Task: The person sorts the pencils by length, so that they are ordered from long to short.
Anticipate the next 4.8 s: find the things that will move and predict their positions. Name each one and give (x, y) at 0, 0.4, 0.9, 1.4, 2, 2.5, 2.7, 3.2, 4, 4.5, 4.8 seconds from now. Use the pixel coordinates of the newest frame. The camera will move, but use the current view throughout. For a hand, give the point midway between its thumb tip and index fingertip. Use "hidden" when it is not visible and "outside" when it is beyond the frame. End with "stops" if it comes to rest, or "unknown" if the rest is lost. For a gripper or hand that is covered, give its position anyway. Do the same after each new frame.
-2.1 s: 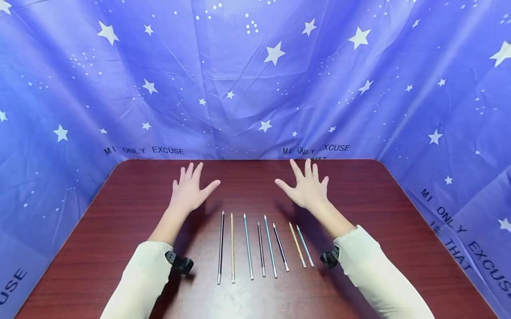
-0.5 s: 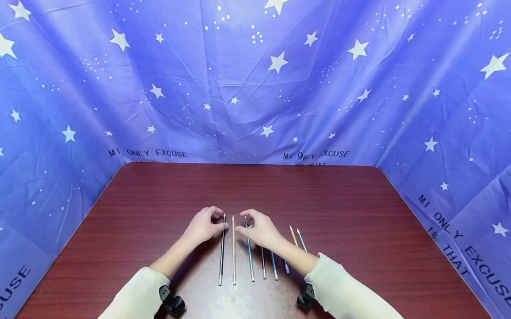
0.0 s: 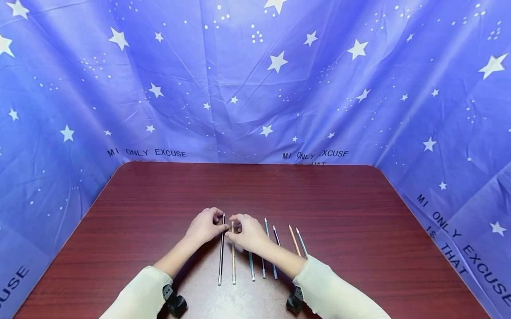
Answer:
long black pencil: (222, 249) (221, 249) (220, 249) (214, 247) (211, 240) (211, 237) (213, 236) (221, 233) (227, 230) stops
long yellow pencil: (233, 250) (233, 250) (233, 249) (233, 249) (236, 250) (235, 248) (236, 245) (244, 230) stops
left hand: (228, 222) (227, 222) (227, 222) (222, 222) (219, 216) (218, 211) (219, 209) (224, 206) (229, 201) stops
right hand: (231, 228) (231, 230) (231, 231) (232, 235) (233, 232) (231, 232) (233, 227) (243, 213) (246, 211) stops

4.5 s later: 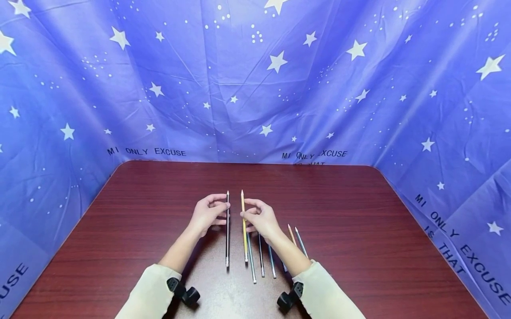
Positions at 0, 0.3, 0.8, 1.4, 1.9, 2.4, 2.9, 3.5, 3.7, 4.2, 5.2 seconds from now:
long black pencil: (228, 229) (227, 227) (223, 209) (222, 191) (220, 194) (219, 199) stops
long yellow pencil: (244, 226) (245, 225) (247, 224) (247, 224) (250, 223) (251, 223) (251, 218) (249, 211) (248, 209) (242, 200) (236, 197)
left hand: (231, 201) (231, 199) (225, 184) (225, 169) (224, 174) (223, 181) stops
right hand: (245, 209) (246, 208) (247, 207) (249, 207) (252, 207) (253, 206) (253, 202) (250, 194) (248, 192) (243, 185) (237, 183)

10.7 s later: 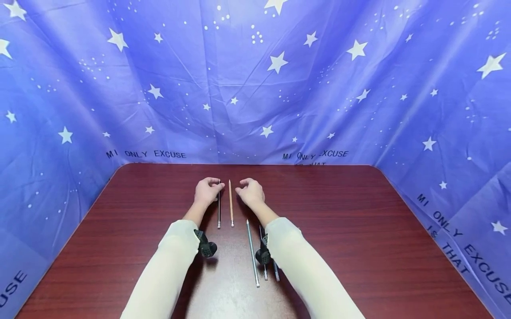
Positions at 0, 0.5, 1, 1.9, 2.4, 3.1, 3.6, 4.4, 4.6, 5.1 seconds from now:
light blue pencil: (277, 273) (277, 273) (277, 273) (277, 273) (277, 273) (278, 259) (273, 256) stops
left hand: (224, 183) (224, 184) (229, 190) (242, 216) (251, 230) stops
right hand: (241, 186) (243, 188) (249, 192) (267, 220) (269, 230) stops

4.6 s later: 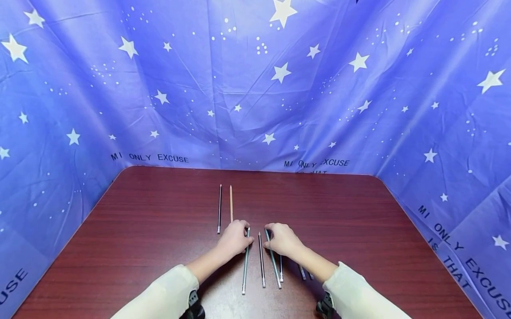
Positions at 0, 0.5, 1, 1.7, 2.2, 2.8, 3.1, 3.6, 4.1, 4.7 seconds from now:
long light blue pencil: (246, 261) (245, 260) (242, 259) (244, 254) (245, 244) (247, 237) (247, 236) (247, 234) (245, 220) (243, 206)
light blue pencil: (272, 258) (272, 258) (274, 258) (271, 249) (266, 242) (265, 236) (265, 235) (264, 234) (267, 232) (268, 231)
left hand: (254, 235) (253, 236) (253, 233) (250, 228) (247, 218) (248, 212) (248, 210) (248, 208) (245, 195) (245, 185)
right hand: (268, 238) (268, 237) (269, 238) (266, 229) (265, 222) (266, 217) (267, 216) (267, 215) (270, 213) (271, 212)

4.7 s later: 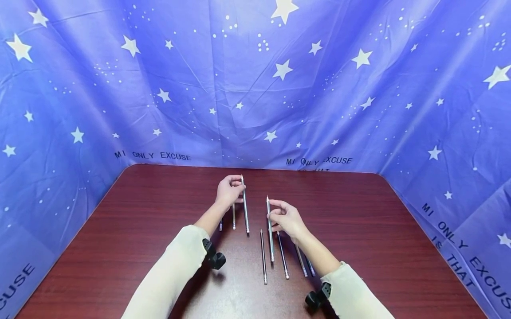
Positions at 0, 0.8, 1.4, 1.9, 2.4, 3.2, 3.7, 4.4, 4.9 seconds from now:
light blue pencil: (270, 229) (272, 228) (273, 227) (273, 228) (274, 227) (273, 221) (269, 211) (264, 204) (263, 202)
left hand: (247, 183) (246, 185) (246, 188) (247, 189) (249, 191) stops
right hand: (273, 210) (275, 210) (277, 210) (277, 210) (277, 209) (275, 203) (271, 195) (267, 190) (265, 189)

